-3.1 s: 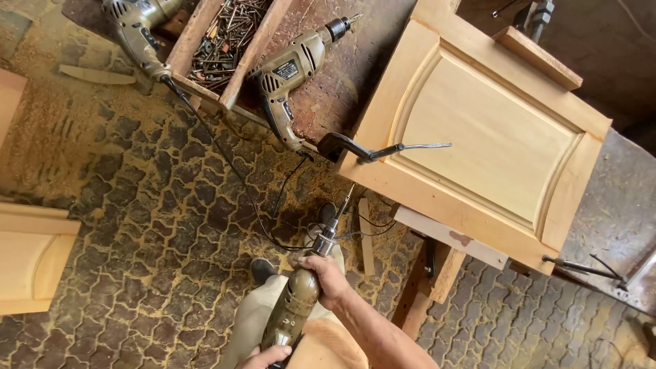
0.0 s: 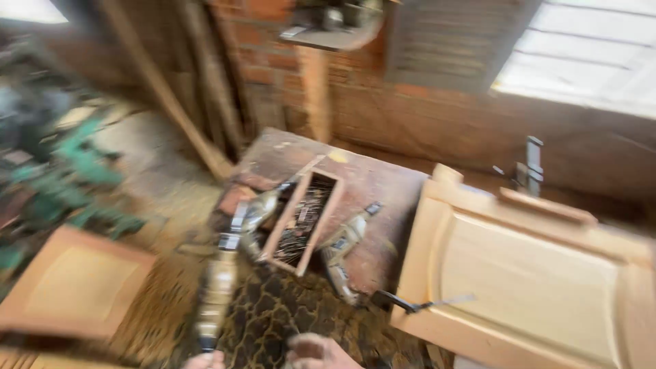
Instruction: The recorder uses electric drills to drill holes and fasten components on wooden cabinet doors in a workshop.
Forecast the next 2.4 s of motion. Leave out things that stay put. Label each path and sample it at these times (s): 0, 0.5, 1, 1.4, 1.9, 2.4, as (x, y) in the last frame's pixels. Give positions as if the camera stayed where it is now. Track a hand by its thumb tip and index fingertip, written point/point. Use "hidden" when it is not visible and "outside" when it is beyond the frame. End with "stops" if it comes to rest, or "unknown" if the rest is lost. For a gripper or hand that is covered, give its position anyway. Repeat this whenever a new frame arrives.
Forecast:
large black C-clamp: (403, 303) (403, 303) (371, 292) (353, 285) (350, 264) (357, 270)
right hand: (301, 359)/(293, 339) (396, 334)/(399, 328) (391, 272)/(411, 274) (373, 272)/(369, 261) (412, 313)/(427, 293) (418, 310)/(434, 293)

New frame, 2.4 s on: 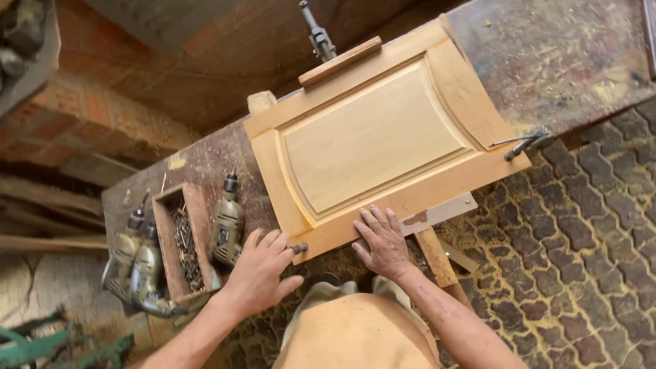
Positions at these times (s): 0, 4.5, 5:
large black C-clamp: (295, 249) (212, 312) (258, 317)
small greenish C-clamp: (525, 144) (565, 124) (553, 121)
left hand: (301, 285)/(293, 258) (224, 295)/(222, 297) (232, 320)/(231, 323)
right hand: (357, 245)/(359, 220) (583, 144)/(570, 137) unknown

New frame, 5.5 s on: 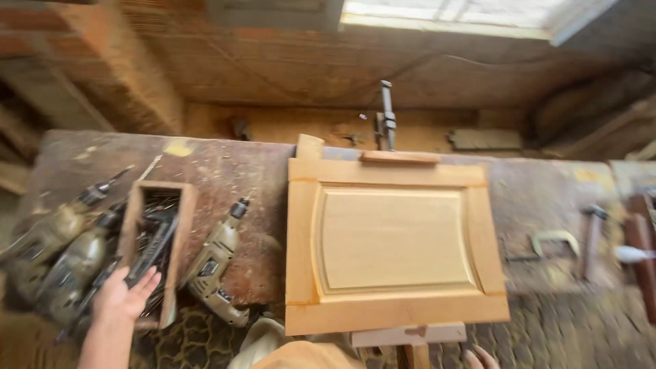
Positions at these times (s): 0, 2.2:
right hand: (467, 357)/(474, 349) (384, 195)/(387, 183)

